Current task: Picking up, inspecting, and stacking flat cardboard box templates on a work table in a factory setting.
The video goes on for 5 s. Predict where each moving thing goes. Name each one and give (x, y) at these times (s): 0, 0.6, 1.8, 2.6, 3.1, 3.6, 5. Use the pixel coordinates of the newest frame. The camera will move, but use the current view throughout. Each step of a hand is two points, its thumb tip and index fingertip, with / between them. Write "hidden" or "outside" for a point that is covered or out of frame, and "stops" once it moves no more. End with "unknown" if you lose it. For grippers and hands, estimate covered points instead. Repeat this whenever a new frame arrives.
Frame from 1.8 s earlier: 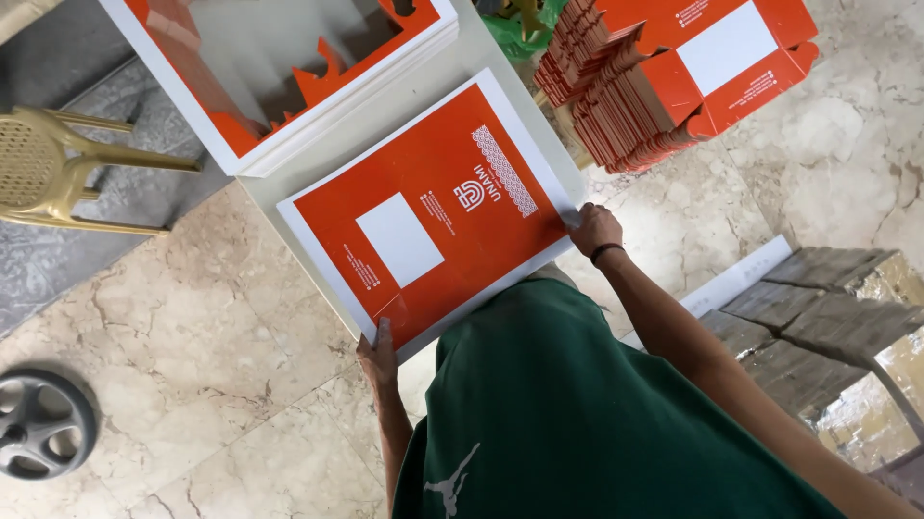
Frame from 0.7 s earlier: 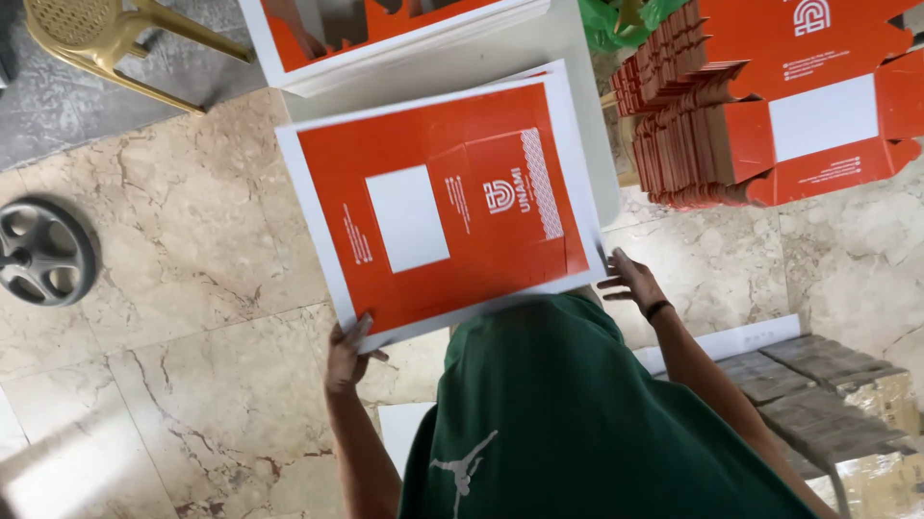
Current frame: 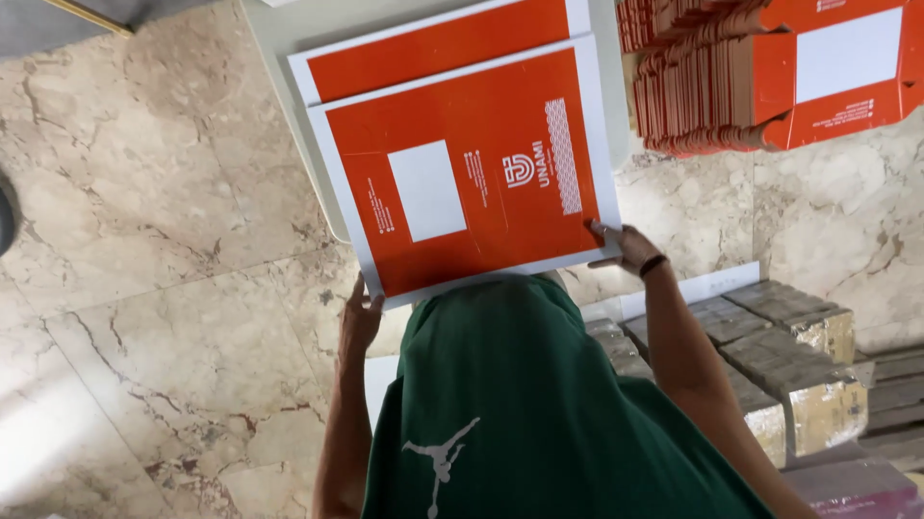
orange die-cut cardboard box templates: (465, 173) (452, 154) (454, 162) (450, 149) (458, 162) (475, 176) (476, 175)
white-edged orange cardboard sheet borders: (465, 173) (452, 154) (454, 162) (450, 149) (458, 162) (475, 176) (476, 175)
left hand: (383, 288)/(356, 266) (561, 185)/(518, 119) (521, 159)/(533, 100) (458, 95)/(442, 40) (442, 197)/(472, 148) (471, 235)/(531, 214) (451, 224)/(500, 186)
right hand: (587, 223)/(586, 228) (580, 224)/(592, 244) (558, 51)/(578, 67) (668, 185)/(648, 190) (505, 233)/(493, 226) (513, 226)/(512, 224) (501, 241)/(493, 252)

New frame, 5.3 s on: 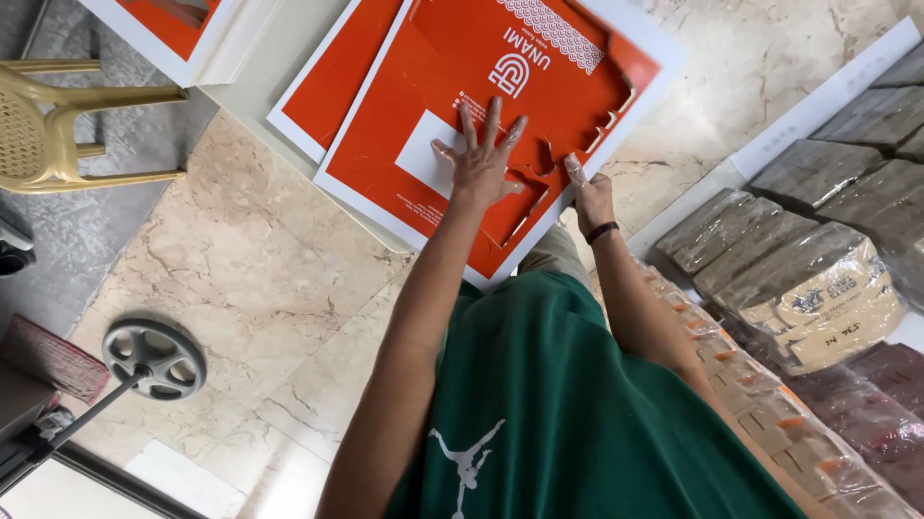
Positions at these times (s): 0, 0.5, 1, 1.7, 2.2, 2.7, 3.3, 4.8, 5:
orange die-cut cardboard box templates: (498, 115) (492, 112) (487, 109) (491, 114) (497, 111) (504, 139) (465, 186) (441, 143) (438, 140)
white-edged orange cardboard sheet borders: (498, 115) (494, 112) (492, 109) (495, 113) (497, 111) (504, 139) (465, 186) (439, 139) (436, 136)
left hand: (507, 187)/(525, 119) (488, 248)/(484, 180) (501, 229)/(488, 157) (463, 222)/(454, 149) (421, 150)/(381, 110) (417, 205)/(414, 197) (531, 261)/(529, 253) (589, 131)/(543, 48) (583, 132)/(543, 47)
right hand: (569, 162)/(566, 180) (493, 223)/(511, 221) (513, 225)/(532, 239) (494, 235)/(501, 249) (513, 218)/(524, 246) (558, 218)/(581, 216) (580, 81)/(588, 67) (562, 66)/(601, 74) (568, 73)/(612, 88)

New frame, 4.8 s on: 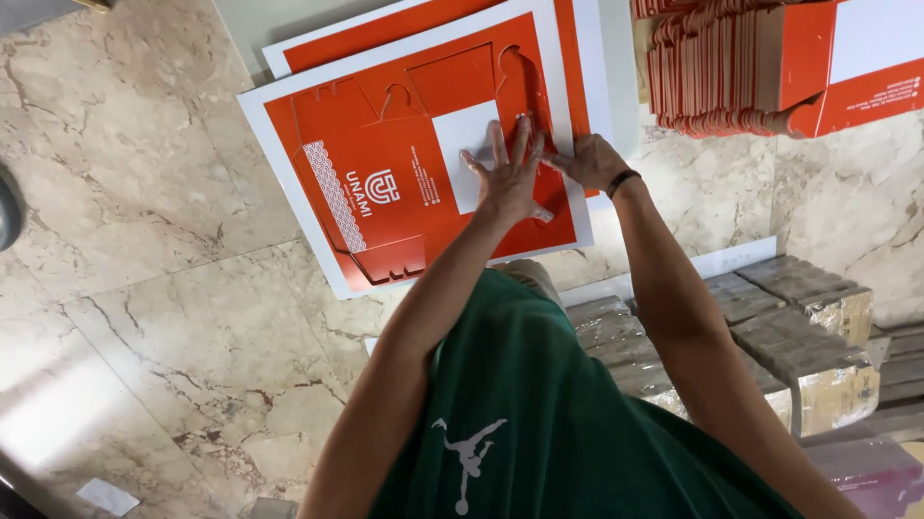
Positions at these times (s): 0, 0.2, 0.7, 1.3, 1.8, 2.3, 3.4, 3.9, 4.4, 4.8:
orange die-cut cardboard box templates: (419, 159) (418, 156) (423, 167) (461, 177) (461, 172) (457, 167) (461, 165) (465, 168) (461, 159) (449, 162)
white-edged orange cardboard sheet borders: (419, 154) (418, 152) (422, 163) (458, 171) (458, 167) (456, 164) (459, 163) (465, 166) (461, 156) (451, 151)
left hand: (544, 222)/(543, 136) (540, 219)/(543, 136) (528, 223)/(550, 154) (551, 205)/(566, 156) (535, 219)/(567, 157) (537, 189)/(539, 119) (485, 232)/(480, 153) (477, 214)/(488, 156) (477, 206)/(493, 149) (412, 204)/(378, 166)
right hand: (549, 155)/(574, 179) (552, 167)/(578, 198) (552, 224)/(559, 236) (603, 213)/(596, 223) (552, 233)/(546, 244) (572, 210)/(559, 218) (504, 228)/(498, 227) (504, 227)/(504, 224) (507, 230)/(512, 222) (611, 227)/(605, 236)

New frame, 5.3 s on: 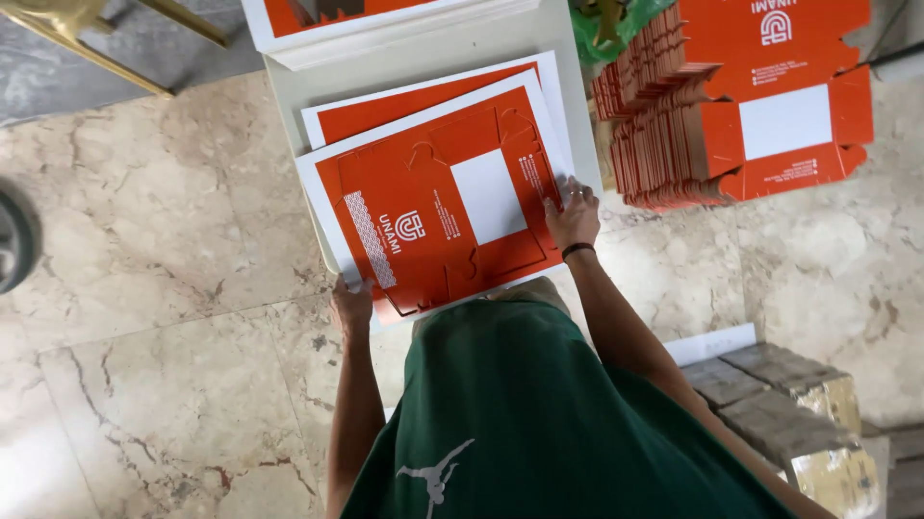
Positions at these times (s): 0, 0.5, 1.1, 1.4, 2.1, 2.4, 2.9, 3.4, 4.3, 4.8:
orange die-cut cardboard box templates: (445, 206) (448, 205) (454, 203) (455, 207) (452, 220) (454, 219) (457, 222) stops
white-edged orange cardboard sheet borders: (440, 202) (447, 202) (455, 196) (455, 204) (451, 210) (455, 207) (462, 198) (448, 118) outside outside
left hand: (372, 276)/(344, 270) (361, 280)/(344, 273) (370, 278)/(348, 273) (367, 267)/(332, 264) (357, 262)/(321, 250) (360, 265)/(321, 252) (365, 257)/(326, 242) (320, 173)/(277, 156) outside (334, 56)/(324, 19)
right hand: (547, 201)/(570, 178) (543, 197)/(566, 177) (537, 176)/(570, 170) (539, 171)/(567, 167) (550, 179)/(570, 162) (556, 177)/(576, 160) (577, 173)/(594, 156) (572, 78)/(596, 61) outside (473, 11)/outside

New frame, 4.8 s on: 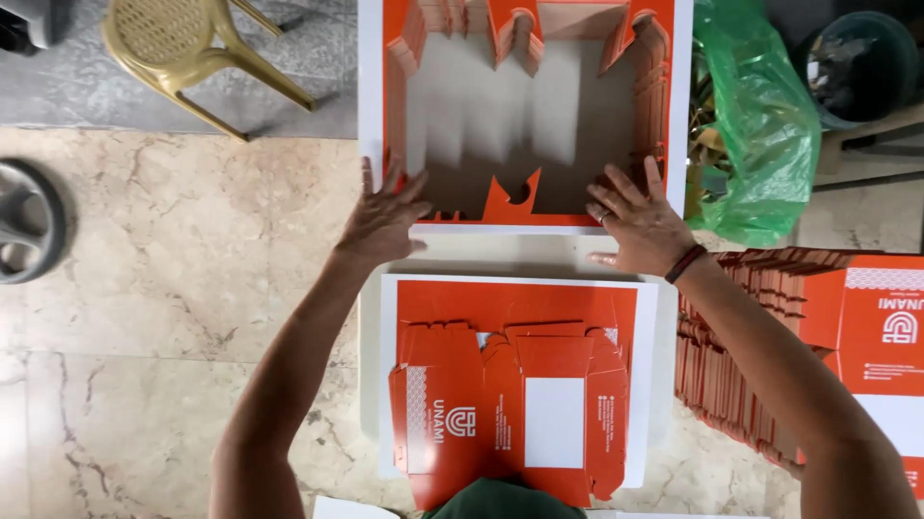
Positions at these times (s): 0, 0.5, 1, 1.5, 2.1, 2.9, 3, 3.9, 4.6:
orange die-cut cardboard box templates: (508, 415) (508, 415) (508, 407) (508, 401) (498, 431) (667, 435) (717, 434) (891, 374) (882, 366)
white-edged orange cardboard sheet borders: (524, 104) (500, 99) stops
left hand: (429, 251)/(428, 209) (421, 304)/(399, 254) (440, 474)/(399, 435) (412, 460)/(387, 432) (390, 477)/(383, 436) (576, 405)/(582, 366) (646, 367)/(657, 336) (808, 339)/(802, 265) (703, 319)/(753, 278)
right hand: (588, 250)/(592, 204) (615, 315)/(636, 276) (585, 432)/(612, 398) (595, 396)/(619, 388) (602, 445)/(615, 438) (764, 518)/(760, 510) outside outside outside

